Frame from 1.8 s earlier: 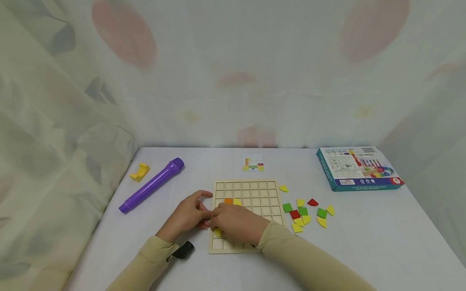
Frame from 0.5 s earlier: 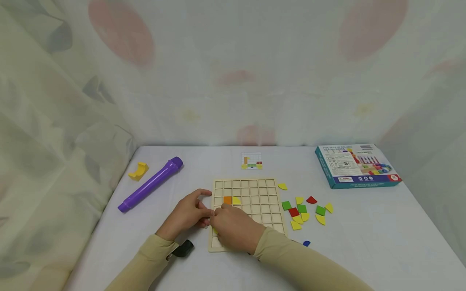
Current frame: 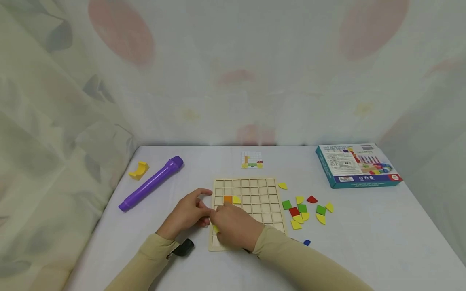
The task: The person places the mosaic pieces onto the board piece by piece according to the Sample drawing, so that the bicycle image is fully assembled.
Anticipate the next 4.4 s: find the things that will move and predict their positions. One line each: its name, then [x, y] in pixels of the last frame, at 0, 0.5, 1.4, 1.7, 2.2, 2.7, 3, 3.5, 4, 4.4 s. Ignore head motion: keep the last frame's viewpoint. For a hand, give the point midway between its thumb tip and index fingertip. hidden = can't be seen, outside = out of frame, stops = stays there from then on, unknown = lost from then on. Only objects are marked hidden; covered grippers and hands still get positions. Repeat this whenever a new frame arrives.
yellow quarter-circle mosaic piece: [216, 229] [216, 228] [216, 229] [215, 229] [215, 229] [216, 235] [216, 238] stops
right hand: [213, 229] [215, 232] [213, 231] [213, 231] [212, 232] [214, 238] [212, 242] [213, 242] [218, 239] [254, 231]

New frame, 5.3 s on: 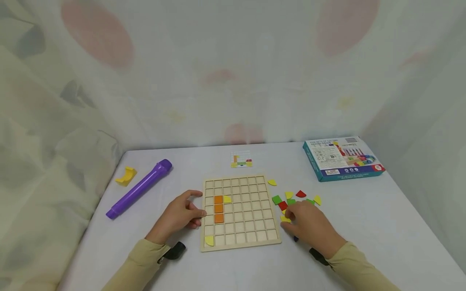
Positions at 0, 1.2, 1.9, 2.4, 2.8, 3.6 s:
yellow quarter-circle mosaic piece: [285, 218] [218, 224] [210, 229] stops
right hand: [280, 225] [214, 227] [204, 232] [205, 232] [206, 231] [266, 208]

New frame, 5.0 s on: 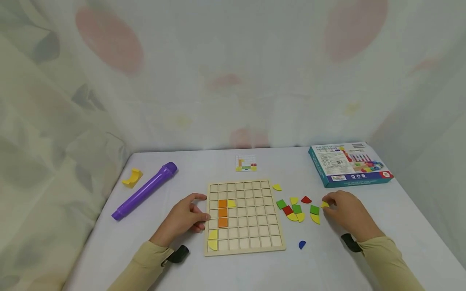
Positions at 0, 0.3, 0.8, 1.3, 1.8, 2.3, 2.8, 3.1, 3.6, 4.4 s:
yellow quarter-circle mosaic piece: [325, 205] [320, 206] [263, 213] [226, 229] [222, 233] stops
right hand: [320, 209] [313, 210] [256, 215] [220, 231] [216, 235] [216, 236] [216, 236] [216, 233] [272, 205] [285, 202]

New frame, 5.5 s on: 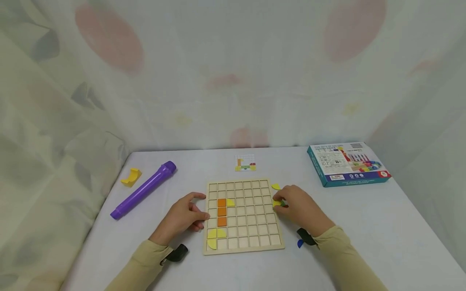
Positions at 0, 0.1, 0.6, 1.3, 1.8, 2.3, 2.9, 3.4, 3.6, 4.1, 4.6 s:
yellow quarter-circle mosaic piece: [277, 204] [271, 207] [231, 233] [222, 243] stops
green square mosaic piece: [283, 204] [283, 204] [283, 204] [283, 204] [283, 204] [283, 204] [280, 204] [280, 203] [282, 201] [282, 200] [251, 217]
right hand: [269, 207] [264, 210] [225, 235] [215, 245] [218, 244] [218, 243] [271, 207] [276, 206] [277, 204] [276, 203] [245, 220]

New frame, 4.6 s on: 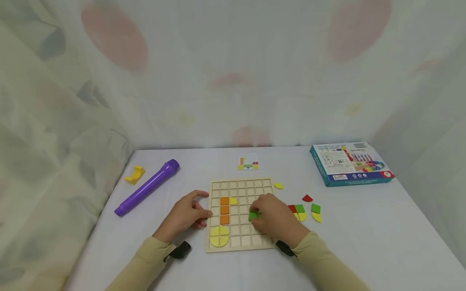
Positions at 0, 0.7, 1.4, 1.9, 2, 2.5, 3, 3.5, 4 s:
green square mosaic piece: [253, 216] [237, 229] stops
right hand: [248, 219] [230, 231] [228, 232] [227, 232] [227, 231] [264, 215] [306, 211] [312, 211] [307, 211]

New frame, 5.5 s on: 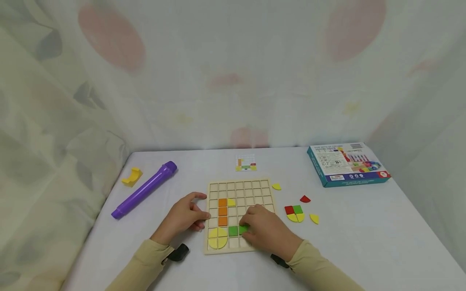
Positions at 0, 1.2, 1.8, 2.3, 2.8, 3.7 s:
right hand: [238, 231] [239, 230] [285, 213] [291, 212] [291, 211] [283, 212]

